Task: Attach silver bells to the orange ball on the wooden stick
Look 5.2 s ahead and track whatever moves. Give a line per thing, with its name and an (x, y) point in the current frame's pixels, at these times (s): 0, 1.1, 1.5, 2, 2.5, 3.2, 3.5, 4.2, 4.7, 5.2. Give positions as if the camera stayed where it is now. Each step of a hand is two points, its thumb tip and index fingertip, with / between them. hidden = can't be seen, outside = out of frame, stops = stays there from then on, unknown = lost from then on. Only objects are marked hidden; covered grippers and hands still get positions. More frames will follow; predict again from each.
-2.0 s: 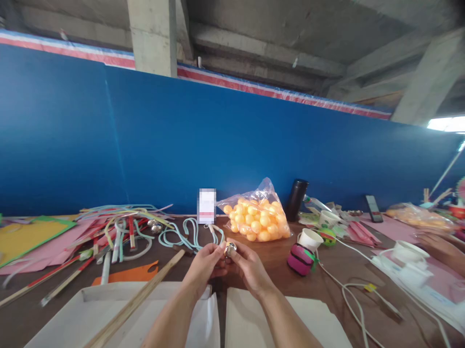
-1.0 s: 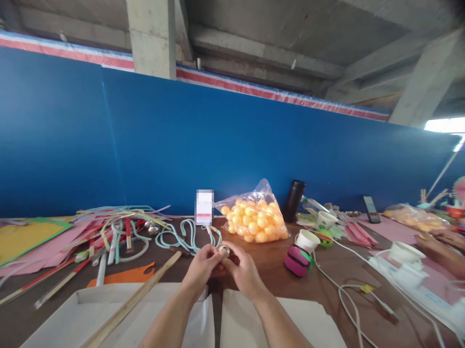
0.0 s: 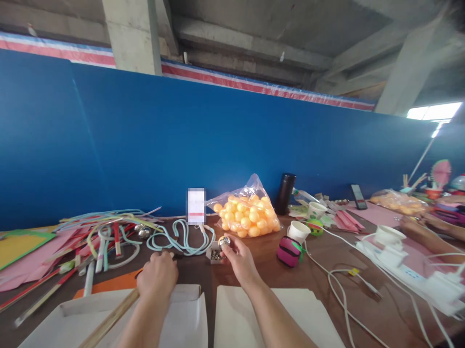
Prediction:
long wooden stick: (127, 304) (156, 285) (155, 285) (153, 286) (154, 287) (151, 286) (154, 282) stops
left hand: (172, 260)/(169, 261) (202, 248)/(206, 234) (200, 247)/(202, 232) (198, 247)/(199, 232) (201, 249)/(206, 234) (197, 246)/(199, 233) (200, 248)/(205, 234) stops
right hand: (225, 244)/(224, 235) (222, 244)/(218, 239) (222, 243)/(218, 239) (221, 244)/(216, 239) (221, 244)/(216, 243) (221, 245)/(216, 240) (220, 245)/(216, 239) (220, 245)/(215, 239) (219, 244)/(215, 241) (219, 248)/(219, 236)

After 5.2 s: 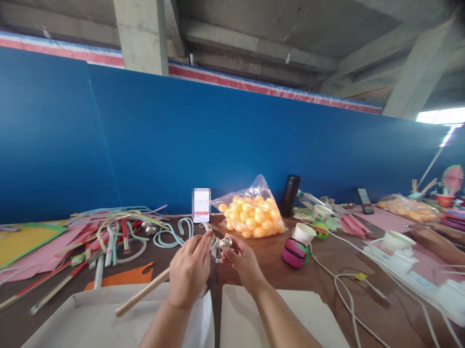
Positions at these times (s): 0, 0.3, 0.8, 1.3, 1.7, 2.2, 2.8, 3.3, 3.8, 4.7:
right hand: (226, 247)/(225, 235) (226, 245)/(224, 237) (227, 244)/(224, 238) (227, 245)/(223, 239) (226, 246)/(223, 238) (223, 249)/(222, 238) (223, 253)/(223, 238) (224, 252)/(226, 237) (226, 258)/(223, 241) (229, 257)/(226, 239)

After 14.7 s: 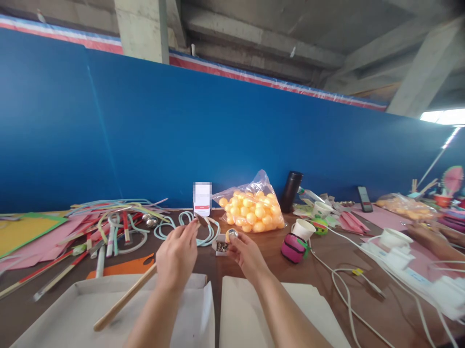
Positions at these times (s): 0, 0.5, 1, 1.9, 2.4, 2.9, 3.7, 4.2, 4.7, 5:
long wooden stick: (147, 276) (128, 287) (133, 279) stops
left hand: (193, 233)/(196, 221) (175, 243)/(178, 241) (210, 241)/(213, 240) (222, 240)/(223, 243) (223, 239)/(225, 243) (221, 238)/(222, 239) (220, 235)/(220, 233) (223, 237)/(223, 238) stops
right hand: (232, 235)/(230, 234) (237, 230)/(235, 232) (240, 229)/(237, 230) (234, 231)/(232, 230) (232, 233)/(228, 234) (236, 231)/(233, 232) (238, 231)/(233, 226) (236, 232)/(231, 229) (232, 236)/(227, 229) (231, 238)/(226, 230)

